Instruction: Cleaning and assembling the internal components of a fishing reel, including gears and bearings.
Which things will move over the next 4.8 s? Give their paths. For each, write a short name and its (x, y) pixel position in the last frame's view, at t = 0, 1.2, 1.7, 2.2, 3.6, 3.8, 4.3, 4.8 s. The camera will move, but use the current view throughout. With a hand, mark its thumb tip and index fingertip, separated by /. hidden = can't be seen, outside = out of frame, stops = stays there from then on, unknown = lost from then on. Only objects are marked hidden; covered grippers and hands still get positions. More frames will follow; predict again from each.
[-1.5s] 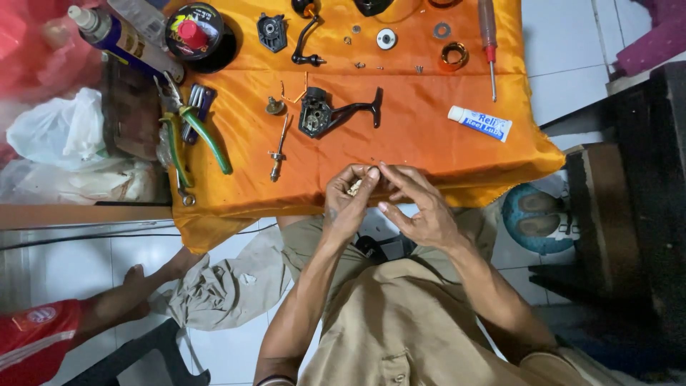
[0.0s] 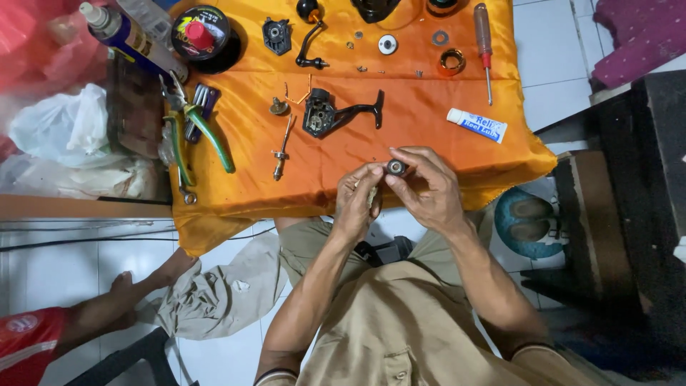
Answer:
small black round bearing: (397, 167) (393, 168) (395, 164) (397, 165) (394, 163) (394, 162) (391, 162) (386, 156)
small crumpled off-white rag: (372, 195) (362, 184) (365, 186) (367, 189) (366, 187) (366, 187) (362, 183) (362, 174)
left hand: (380, 165)/(391, 165) (383, 164)/(390, 172) (391, 169)/(390, 152) (397, 177)/(389, 156) (396, 174)/(386, 155) (396, 175)/(386, 156) (391, 166)/(386, 151) (389, 152)/(389, 153)
right hand: (391, 177)/(392, 148) (398, 171)/(399, 163) (403, 170)/(395, 161) (405, 166)/(400, 169) (404, 164)/(396, 164) (404, 164)/(398, 165) (398, 165)/(398, 165) (391, 169)/(390, 145)

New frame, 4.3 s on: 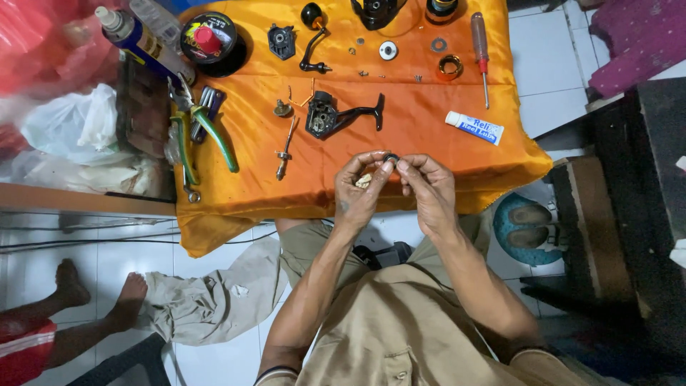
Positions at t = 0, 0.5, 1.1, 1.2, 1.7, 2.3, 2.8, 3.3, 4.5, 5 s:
small black round bearing: (391, 161) (386, 154) (385, 149) (376, 144) (388, 146) (369, 137) hidden hidden hidden hidden
small crumpled off-white rag: (363, 180) (364, 171) (364, 166) (357, 165) (367, 165) (383, 163) (390, 150) (394, 143) (392, 155) (399, 155)
left hand: (392, 164)/(387, 150) (390, 150)/(390, 151) (384, 147)/(386, 148) (381, 144)/(383, 144) (386, 145)/(390, 148) (365, 137)/(375, 138) (387, 157)/(385, 146) (389, 160)/(378, 141) (373, 159)/(385, 137) (390, 161)/(389, 144)
right hand: (399, 164)/(398, 164) (392, 168)/(390, 143) (388, 167)/(385, 137) (388, 168)/(386, 139) (393, 164)/(389, 130) (390, 173)/(392, 161) (393, 155)/(391, 136) (394, 143)/(388, 137) (398, 149)/(399, 127) (402, 152)/(403, 130)

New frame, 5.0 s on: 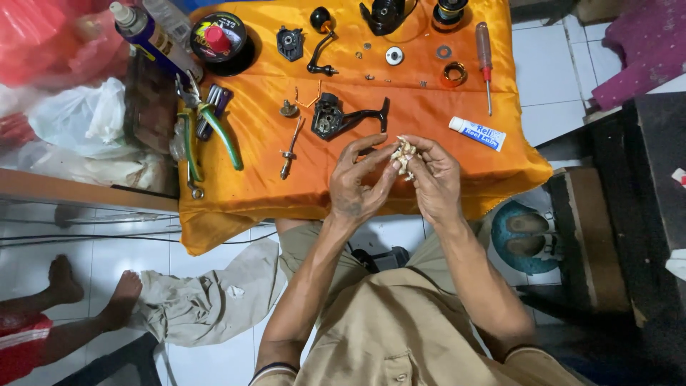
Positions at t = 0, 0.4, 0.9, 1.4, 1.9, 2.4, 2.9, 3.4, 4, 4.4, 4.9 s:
small black round bearing: hidden hidden hidden (400, 161) (400, 157) (399, 151) (394, 152) (393, 156) (391, 147) (399, 155) (391, 149)
small crumpled off-white rag: (404, 157) (396, 157) (403, 152) (410, 159) (411, 164) (415, 164) (409, 170) (409, 166) (410, 164) (408, 171) (414, 166)
left hand: (396, 161)/(395, 144) (413, 197)/(395, 183) (393, 183)/(385, 178) (399, 159)/(400, 142) (396, 163)/(406, 146) (399, 159)/(396, 139) (399, 162)/(390, 141) (397, 168)/(396, 153) (396, 157)/(388, 136) (404, 163)/(397, 144) (398, 158)/(386, 137)
right hand: (407, 153)/(408, 132) (394, 159)/(394, 138) (410, 149)/(411, 130) (411, 155)/(410, 135) (407, 155)/(404, 138) (416, 150)/(412, 137) (409, 153)/(403, 146) (391, 158)/(394, 163) (408, 143)/(398, 145) (405, 149)/(396, 155) (413, 147)/(405, 143)

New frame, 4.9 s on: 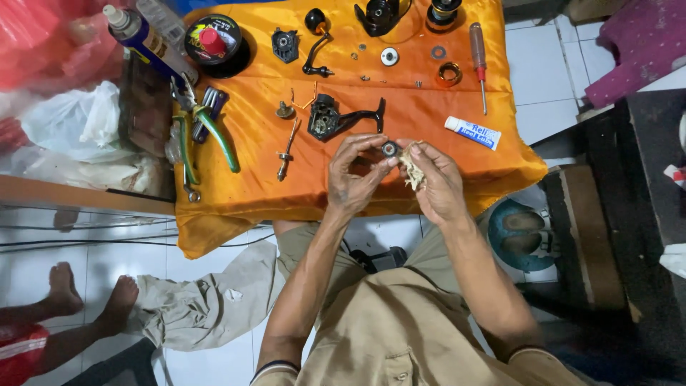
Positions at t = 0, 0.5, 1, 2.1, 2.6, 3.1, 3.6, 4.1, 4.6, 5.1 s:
small crumpled off-white rag: (412, 166) (416, 160) (411, 158) (408, 172) (418, 164) (416, 172) (425, 174) (419, 183) (431, 182) (419, 163)
left hand: (396, 158)/(384, 138) (397, 163)/(391, 145) (397, 161)/(385, 142) (399, 160)/(386, 139) (400, 162)/(387, 140) (389, 148)/(392, 141) (386, 146)/(390, 137) (391, 155)/(386, 136) (367, 149)/(383, 138) (370, 152)/(388, 145)
right hand: (410, 147)/(402, 143) (391, 159)/(400, 145) (410, 143)/(414, 135) (408, 146)/(400, 137) (398, 155)/(401, 137) (414, 149)/(401, 139) (402, 161)/(401, 147) (401, 166)/(396, 146) (400, 166)/(399, 145) (401, 157)/(405, 138)

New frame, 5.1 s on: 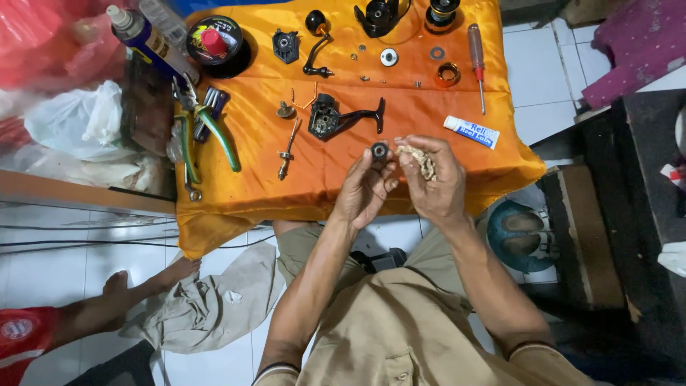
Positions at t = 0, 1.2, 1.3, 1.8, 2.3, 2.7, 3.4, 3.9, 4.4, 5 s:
small black round bearing: (379, 151) (369, 153) (367, 154) (373, 153) (383, 157) (392, 160) (397, 160) (397, 161) (402, 157) (391, 157)
small crumpled off-white rag: (418, 161) (416, 142) (424, 142) (415, 157) (403, 163) (407, 171) (409, 171) (405, 167) (408, 173) (409, 179)
left hand: (369, 151)/(388, 145) (358, 151)/(379, 149) (355, 151)/(378, 147) (362, 153)/(382, 146) (387, 163)/(383, 143) (396, 168)/(386, 150) (397, 172)/(397, 152) (400, 171)/(392, 161) (402, 168)/(395, 152) (400, 164)/(385, 146)
right hand: (400, 155)/(404, 136) (410, 130)/(407, 119) (422, 129)/(418, 117) (408, 154)/(406, 137) (395, 157)/(387, 145) (401, 162)/(398, 152) (395, 164)/(392, 163) (398, 158)/(393, 154) (403, 153)/(398, 150) (409, 158)/(394, 153)

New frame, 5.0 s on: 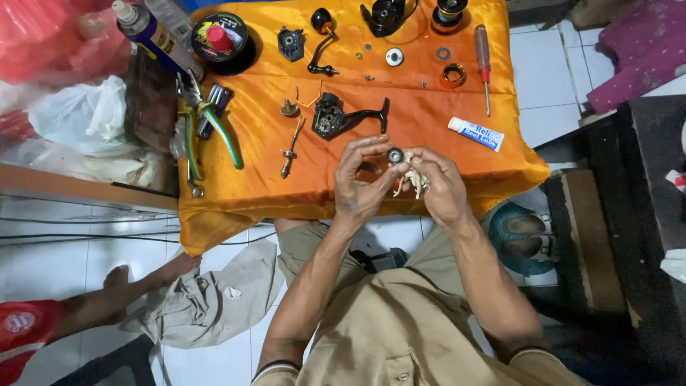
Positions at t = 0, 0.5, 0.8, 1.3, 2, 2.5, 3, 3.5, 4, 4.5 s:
small black round bearing: (396, 157) (391, 161) (394, 163) (391, 170) (381, 195) (387, 182) (385, 181) (386, 172) (399, 149) (405, 144)
small crumpled off-white rag: (413, 179) (408, 168) (404, 167) (411, 179) (394, 220) (393, 211) (410, 205) (414, 186) (421, 161) (432, 156)
left hand: (405, 164)/(389, 145) (402, 169)/(390, 155) (402, 169)/(390, 157) (401, 178)/(382, 161) (391, 201)/(375, 186) (398, 190)/(380, 173) (392, 188)/(382, 170) (382, 171)/(387, 162) (388, 180)/(380, 160) (297, 168)/(276, 163)
right hand: (413, 158)/(398, 153) (397, 166)/(399, 152) (401, 159)/(403, 150) (407, 164)/(405, 151) (386, 197)/(378, 185) (393, 192)/(387, 181) (411, 196)/(404, 181) (389, 184)/(391, 166) (400, 160)/(398, 143) (409, 152)/(411, 134)

